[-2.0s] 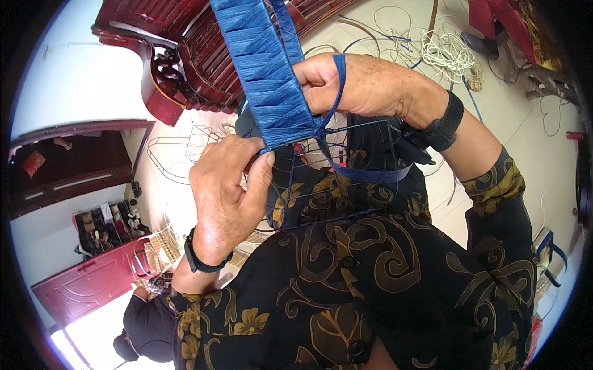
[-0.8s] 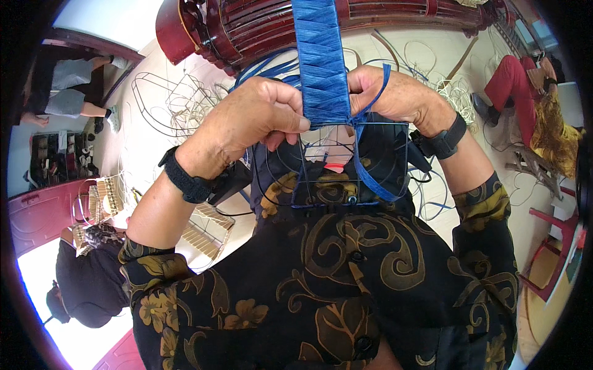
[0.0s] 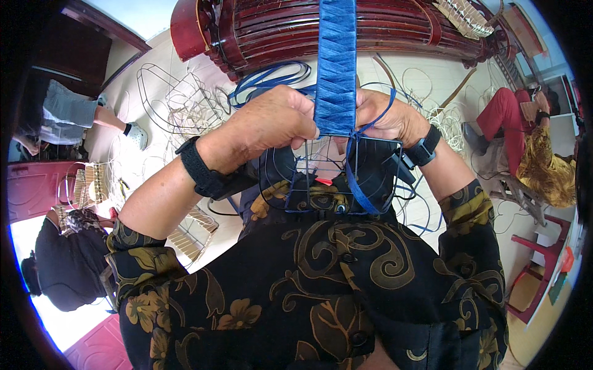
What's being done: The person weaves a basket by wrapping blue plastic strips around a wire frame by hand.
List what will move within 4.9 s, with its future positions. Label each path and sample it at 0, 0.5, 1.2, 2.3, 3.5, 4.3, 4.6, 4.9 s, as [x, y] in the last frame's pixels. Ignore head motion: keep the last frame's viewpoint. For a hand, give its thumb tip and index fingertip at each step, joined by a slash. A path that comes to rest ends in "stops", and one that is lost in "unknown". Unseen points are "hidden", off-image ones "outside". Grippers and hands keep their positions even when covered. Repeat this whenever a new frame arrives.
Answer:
wire basket frame with blue woven handle: [335, 135] [340, 131] [339, 136] [343, 141] stops
left hand: [314, 135]/[308, 140] [322, 126]/[306, 135] [319, 130]/[300, 137] [321, 136]/[309, 144] [325, 139]/[310, 148] [322, 145]/[306, 153] [327, 142]/[311, 152] [327, 141]/[309, 150]
right hand: [340, 129]/[319, 119] [348, 112]/[329, 105] [333, 117]/[318, 115] [342, 115]/[326, 110] [341, 137]/[331, 124] [341, 143]/[332, 131] [342, 144]/[330, 129] [338, 139]/[325, 126]

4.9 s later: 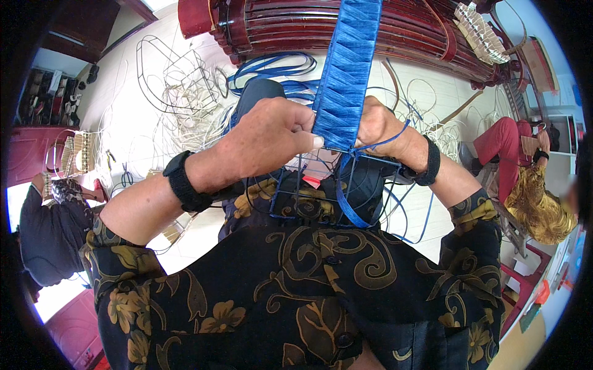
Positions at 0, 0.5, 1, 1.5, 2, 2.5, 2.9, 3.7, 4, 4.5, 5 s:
wire basket frame with blue woven handle: [335, 147] [333, 147] [332, 145] [333, 147] [334, 146] [326, 146] [322, 144] [328, 147] [336, 149] [335, 146] [333, 145]
long blue plastic strip: [342, 198] [336, 195] [344, 195] [335, 198] [320, 191] [314, 178] [305, 179] [321, 175] [322, 177] [340, 175] [352, 183]
left hand: [317, 141]/[297, 148] [314, 142]/[295, 149] [313, 138]/[292, 147] [314, 140]/[308, 150] [313, 140]/[298, 151] [315, 135]/[314, 145] [311, 130]/[312, 141] [331, 127]/[337, 129] [330, 124]/[338, 127] [342, 128]/[345, 131] [310, 128]/[320, 129]
right hand: [329, 140]/[318, 124] [331, 141]/[314, 125] [338, 129]/[314, 116] [343, 145]/[312, 132] [417, 87]/[419, 91] [350, 151]/[352, 137] [345, 143]/[344, 127] [345, 142]/[350, 131] [368, 123]/[369, 120] [342, 140]/[330, 135] [343, 144]/[354, 145]

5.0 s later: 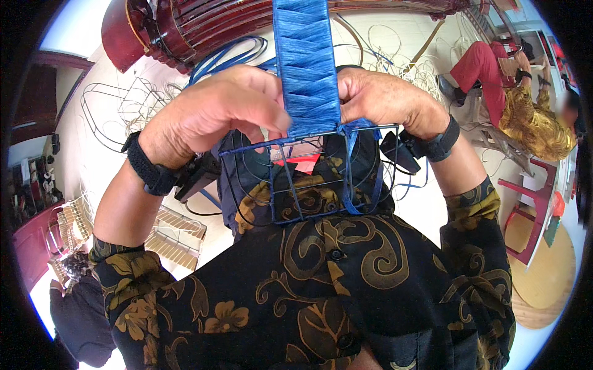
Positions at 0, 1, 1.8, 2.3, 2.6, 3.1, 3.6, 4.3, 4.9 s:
long blue plastic strip: [349, 166] [350, 164] [349, 169] [339, 164] [332, 160] stops
left hand: [284, 127]/[296, 121] [299, 137]/[325, 117] [302, 129]/[303, 126] [303, 126]/[311, 112] [291, 126]/[310, 86] [294, 121]/[316, 82] [300, 121]/[313, 89] [288, 130]/[277, 97] [292, 141]/[304, 128]
right hand: [325, 125]/[337, 123] [327, 125]/[334, 134] [324, 122]/[317, 126] [324, 121]/[315, 127] [327, 110]/[322, 117] [357, 88]/[347, 85] [321, 116]/[302, 119] [327, 116]/[299, 128] [316, 125]/[282, 123]

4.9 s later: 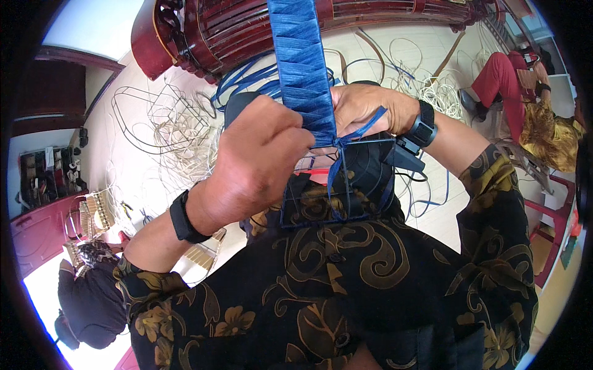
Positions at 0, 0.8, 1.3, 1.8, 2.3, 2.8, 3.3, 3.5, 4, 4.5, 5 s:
wire basket frame with blue woven handle: [321, 143] [326, 146] [323, 138] [320, 140] [320, 144] [308, 144] [309, 145] [311, 146] [316, 143] stops
long blue plastic strip: [333, 174] [335, 179] [336, 174] [335, 176] [332, 176] [319, 150] [333, 166] [385, 172] [462, 167] [460, 183] [371, 158]
left hand: [296, 151]/[305, 141] [300, 153]/[303, 147] [304, 166]/[312, 142] [300, 165]/[305, 144] [303, 162]/[310, 154] [287, 146]/[292, 139] [291, 151]/[292, 153] [289, 151]/[294, 150] [290, 148]/[297, 148] [292, 144]/[293, 147] [291, 143]/[291, 146]
right hand: [321, 137]/[292, 135] [323, 143]/[297, 138] [327, 144]/[295, 130] [322, 133]/[293, 128] [352, 137]/[350, 115] [329, 156]/[326, 147] [348, 190]/[362, 171] [433, 259]/[449, 216] [550, 242]/[558, 220] [543, 251]/[549, 239] [365, 174]/[385, 155]

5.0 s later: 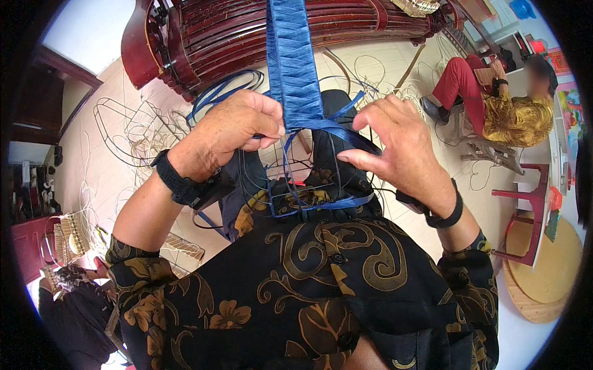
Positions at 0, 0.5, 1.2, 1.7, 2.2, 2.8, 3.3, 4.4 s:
long blue plastic strip: [352, 137] [372, 136] [413, 216] [337, 117] [323, 130] [303, 129] [304, 135] [295, 133]
left hand: [281, 130]/[280, 133] [281, 129]/[280, 132] [280, 129]/[281, 133] [278, 134]/[275, 138] [285, 134]/[287, 137] [289, 134]/[292, 138] [284, 134]/[286, 136] [286, 137]/[287, 133]
right hand: [348, 152]/[364, 132] [554, 167]/[559, 164] [540, 249]/[539, 248] [347, 124]/[342, 106] [322, 134]/[323, 120] [315, 128]/[312, 125] [326, 152]/[319, 145] [311, 131]/[315, 125]

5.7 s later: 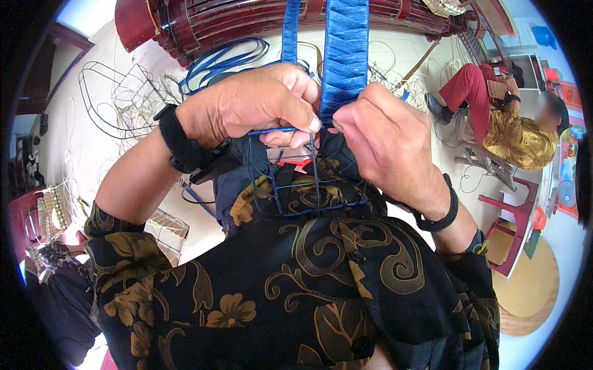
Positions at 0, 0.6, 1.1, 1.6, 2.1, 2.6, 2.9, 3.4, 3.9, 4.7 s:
wire basket frame with blue woven handle: [330, 124] [334, 124] [333, 120] [327, 121] [324, 121] [319, 117] [328, 125] [331, 127] [324, 124] [320, 116]
long blue plastic strip: [331, 125] [332, 134] [331, 129] [331, 123] [321, 120] [318, 115] [325, 130] [328, 130] [322, 125] [313, 120]
left hand: [319, 129]/[318, 130] [314, 119]/[311, 126] [315, 122]/[308, 122] [313, 127]/[314, 121] [314, 129]/[316, 123] [314, 124]/[316, 120] [314, 129]/[308, 131] [310, 134]/[310, 132] [313, 130]/[310, 129] [310, 132]/[314, 132]
right hand: [349, 122]/[348, 121] [347, 156]/[345, 150] [346, 147]/[350, 140] [346, 125]/[347, 119] [338, 124]/[336, 120] [337, 123]/[332, 118] [343, 149]/[336, 140] [344, 157]/[347, 143] [337, 133]/[339, 125] [326, 143]/[334, 135]

